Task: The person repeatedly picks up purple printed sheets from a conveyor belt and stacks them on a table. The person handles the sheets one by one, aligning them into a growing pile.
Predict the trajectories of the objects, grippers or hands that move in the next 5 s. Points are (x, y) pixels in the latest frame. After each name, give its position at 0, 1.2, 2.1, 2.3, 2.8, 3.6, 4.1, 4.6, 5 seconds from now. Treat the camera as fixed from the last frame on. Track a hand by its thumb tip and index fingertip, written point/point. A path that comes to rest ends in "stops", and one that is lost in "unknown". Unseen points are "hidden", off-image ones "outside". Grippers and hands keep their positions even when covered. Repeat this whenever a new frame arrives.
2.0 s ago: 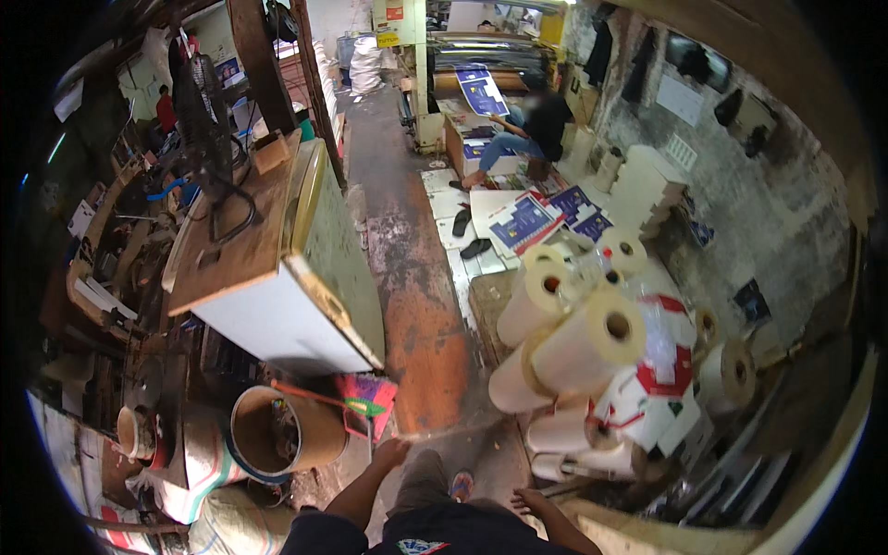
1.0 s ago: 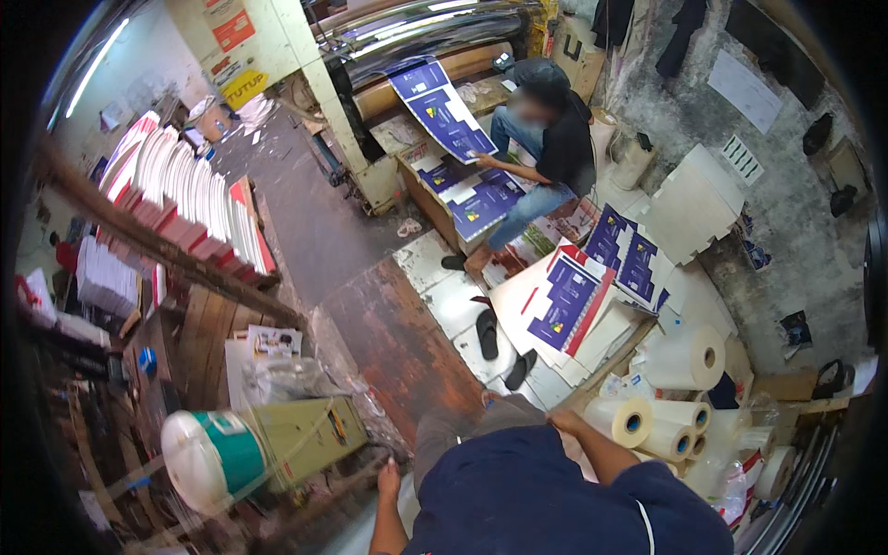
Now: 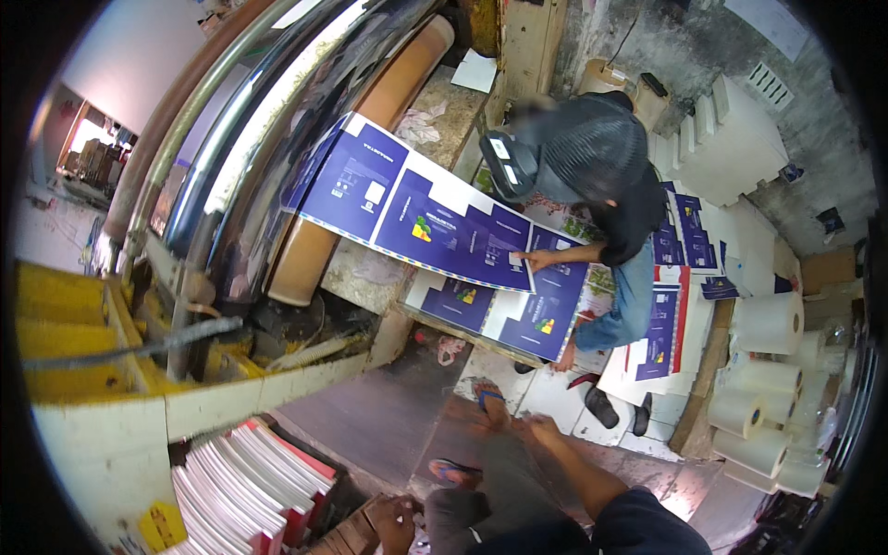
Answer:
left hand: (405, 506)/(398, 501) (228, 363)/(211, 355) (269, 404)/(255, 389) (314, 480)/(311, 466) (187, 395)/(188, 387) (195, 385)/(204, 386) (153, 318)/(160, 322) (139, 224)/(145, 232) (150, 181)/(151, 186)
right hand: (522, 415)/(522, 421) (434, 159)/(442, 153) (444, 338)/(453, 327) (390, 440)/(395, 429) (408, 420)/(415, 419) (225, 360)/(234, 367) (146, 286)/(154, 290) (146, 228)/(148, 237) (138, 203)/(139, 210)

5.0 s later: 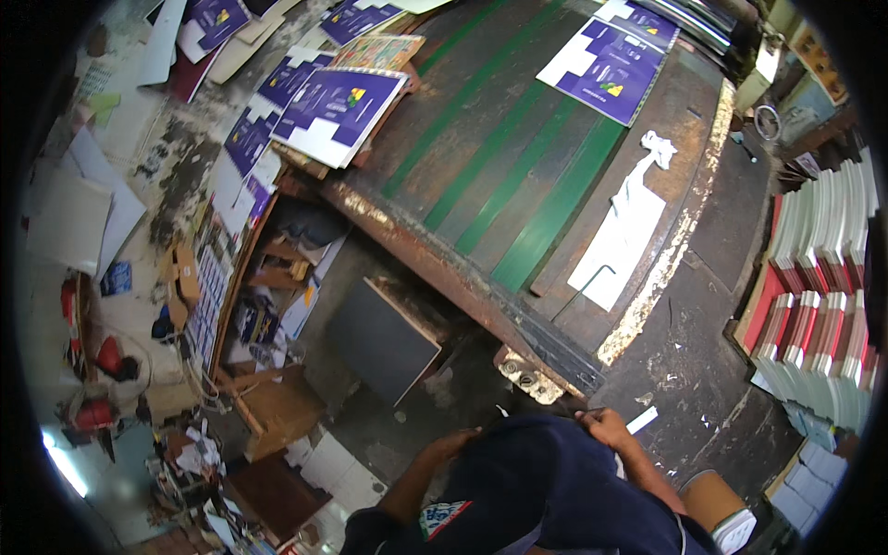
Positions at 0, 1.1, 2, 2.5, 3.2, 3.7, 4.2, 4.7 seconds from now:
purple printed sheet: (337, 114) (337, 114) (316, 122) (335, 120) (510, 95) (499, 71) stops
purple printed sheet: hidden hidden hidden (337, 116) (337, 116) (336, 105) (472, 169) (502, 195)
left hand: (481, 433)/(487, 441) (339, 185)/(335, 150) (342, 161)/(342, 152) (373, 196)/(383, 184) (343, 172)/(343, 157) (320, 147)/(329, 141) (363, 185)/(358, 154) (364, 166)/(357, 141)
right hand: (582, 417)/(587, 428) (512, 354)/(515, 356) (554, 398)/(556, 402) (425, 211)/(439, 202) (545, 146)/(532, 148) (553, 142)/(544, 141) (447, 233)/(439, 237) (476, 257)/(464, 255)

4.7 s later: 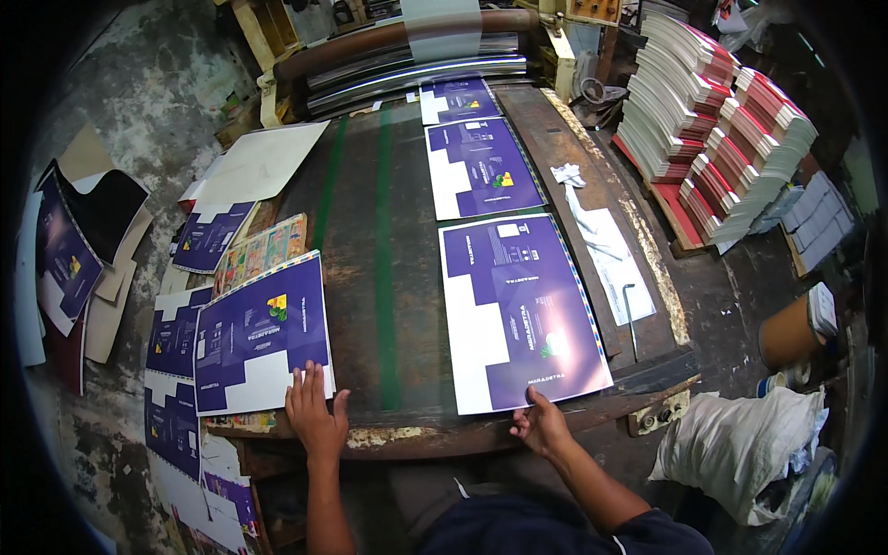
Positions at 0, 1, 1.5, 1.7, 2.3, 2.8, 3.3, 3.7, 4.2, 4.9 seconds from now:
purple printed sheet: (520, 309) (523, 259) stops
purple printed sheet: (262, 340) (262, 340) (262, 340) (262, 340) (262, 340) (402, 315) (513, 357) (517, 345) (514, 318) (482, 173)
left hand: (342, 393)/(315, 369) (317, 392)/(312, 377) (311, 390)/(307, 378) (317, 392)/(311, 380) (312, 393)/(308, 382) (431, 442)/(433, 421) (353, 405)/(315, 372) (315, 403)/(312, 380) (320, 397)/(313, 381) (321, 396)/(313, 380)
right hand: (534, 386)/(517, 397) (564, 352)/(563, 341) (679, 409)/(684, 407) (677, 411)/(679, 410) (682, 404)/(687, 398) (492, 384)/(480, 382) (518, 439)/(503, 448) (530, 425)/(511, 434) (534, 398)/(516, 406) (532, 370)/(541, 361)

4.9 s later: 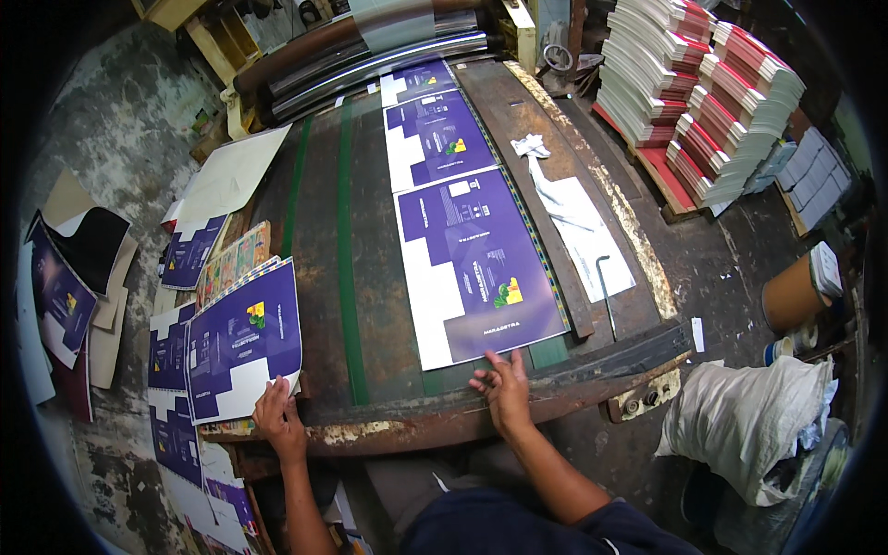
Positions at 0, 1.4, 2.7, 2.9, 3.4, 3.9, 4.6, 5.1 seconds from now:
purple printed sheet: (243, 344) (241, 333) (406, 300) (481, 312) (488, 296) (478, 247) stops
purple printed sheet: hidden hidden (240, 351) (240, 351) (240, 351) (250, 351) (259, 348) (278, 351)
stack of purple printed sheets: (244, 345) (244, 345) (244, 345) (244, 345) (244, 345) (255, 350) (265, 349) (283, 353)
left hand: (291, 396)/(284, 382) (287, 423)/(274, 404) (394, 436)/(390, 405) (339, 408)/(303, 376) (294, 401)/(281, 377) (195, 364)/(187, 363) (196, 326)/(199, 328) (193, 332)/(191, 332)
right hand: (499, 357)/(513, 346) (513, 102)/(519, 115) (433, 367)/(436, 374) (478, 387)/(479, 397) (513, 366)/(507, 375) (525, 351)/(520, 352) (289, 310)/(310, 280) unknown

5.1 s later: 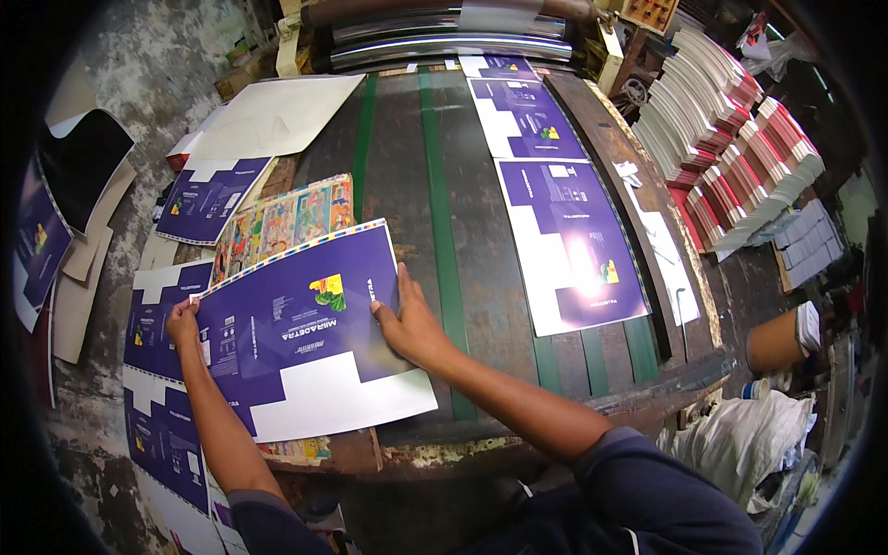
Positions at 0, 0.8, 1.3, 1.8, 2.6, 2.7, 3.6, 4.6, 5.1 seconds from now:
purple printed sheet: (569, 243) (571, 216) (588, 122) stops
purple printed sheet: (308, 337) (317, 342) (316, 340) (542, 316) (616, 319) (615, 313) (576, 188) stops
purple printed sheet: hidden hidden hidden (398, 382) (398, 382) (398, 382) (384, 369) (619, 364) (669, 386)
stack of purple printed sheets: (308, 339) (360, 367) stops
left hand: (194, 299)/(191, 299) (426, 428)/(385, 385) (370, 398)/(358, 386) (525, 444)/(508, 420) (415, 395)/(394, 374) (420, 401)/(399, 377) (412, 391)/(397, 382) (346, 436)/(314, 444) (393, 445)/(340, 456)

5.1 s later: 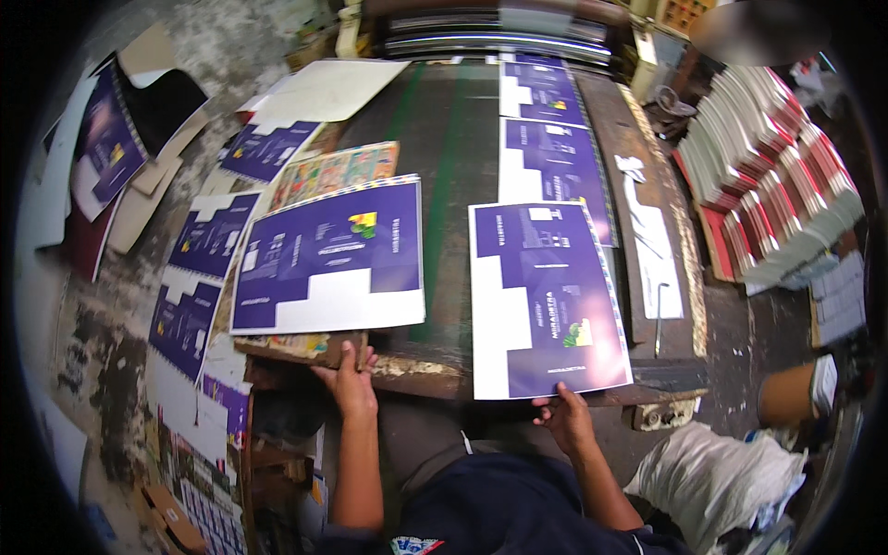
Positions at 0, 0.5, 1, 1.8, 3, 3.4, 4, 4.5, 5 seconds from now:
purple printed sheet: (545, 298) (585, 324) (602, 298) (423, 178) (423, 178) (423, 178) (423, 178) (548, 167) (596, 155)
purple printed sheet: (330, 258) (330, 258) (330, 258) (330, 258) (307, 264) (306, 259) (306, 265) (303, 260) (387, 245)
stack of purple printed sheets: (330, 259) (330, 259) (330, 259) (330, 259) (295, 260) (291, 253) (297, 260) (311, 257) (311, 257)
left hand: (348, 343)/(311, 351) (398, 341)/(357, 298) (387, 331)/(384, 301) (406, 329)/(388, 291) (387, 330)/(357, 289) (387, 331)/(359, 287) (383, 326)/(357, 289) (345, 320)/(344, 305) (411, 345)/(416, 337)
right hand: (563, 384)/(547, 390) (561, 423)/(542, 428) (568, 400)/(544, 405) (582, 372)/(587, 362) (380, 193)/(390, 179) (352, 179)/(351, 180) (352, 189)/(368, 171) (567, 219)/(578, 203) (489, 320)/(469, 316)

